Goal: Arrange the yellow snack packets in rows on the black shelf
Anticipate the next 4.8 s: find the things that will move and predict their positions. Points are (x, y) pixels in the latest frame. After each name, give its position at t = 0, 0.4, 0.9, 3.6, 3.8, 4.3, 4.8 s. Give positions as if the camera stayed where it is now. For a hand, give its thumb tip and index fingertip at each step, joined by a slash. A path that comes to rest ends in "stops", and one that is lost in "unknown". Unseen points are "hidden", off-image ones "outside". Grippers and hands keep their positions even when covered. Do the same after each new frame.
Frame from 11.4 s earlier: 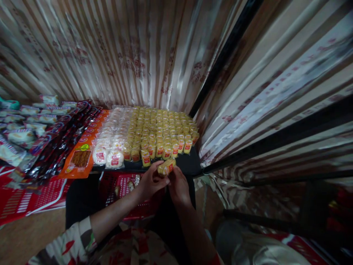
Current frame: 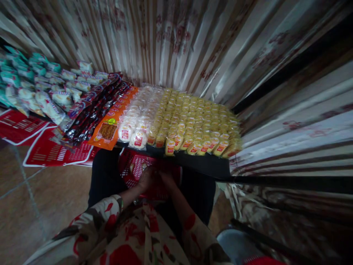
yellow snack packet: hidden (157, 168) (171, 171) (232, 156) stops
left hand: (154, 175)/(157, 171) (156, 171)/(154, 170) (172, 174)/(169, 169) (218, 175)/(228, 172) (188, 182)/(196, 183) (155, 175)/(162, 174) (188, 165)/(194, 158)
right hand: (158, 170)/(155, 172) (161, 171)/(158, 171) (173, 183)/(172, 174) (221, 169)/(227, 160) (213, 176)/(216, 166) (164, 174)/(159, 171) (203, 153)/(204, 150)

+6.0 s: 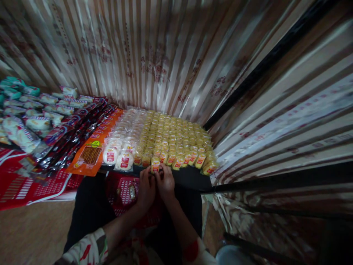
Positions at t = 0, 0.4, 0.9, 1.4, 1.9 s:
yellow snack packet: (155, 165) (173, 169) (200, 168) (202, 165) (202, 166)
left hand: (151, 177)/(151, 168) (166, 180)/(168, 171) (196, 174)/(196, 167) (198, 173)/(197, 164) (199, 175)/(200, 166)
right hand: (157, 170)/(158, 165) (175, 176)/(177, 171) (201, 175)/(204, 170) (200, 176)/(204, 169) (203, 178)/(212, 170)

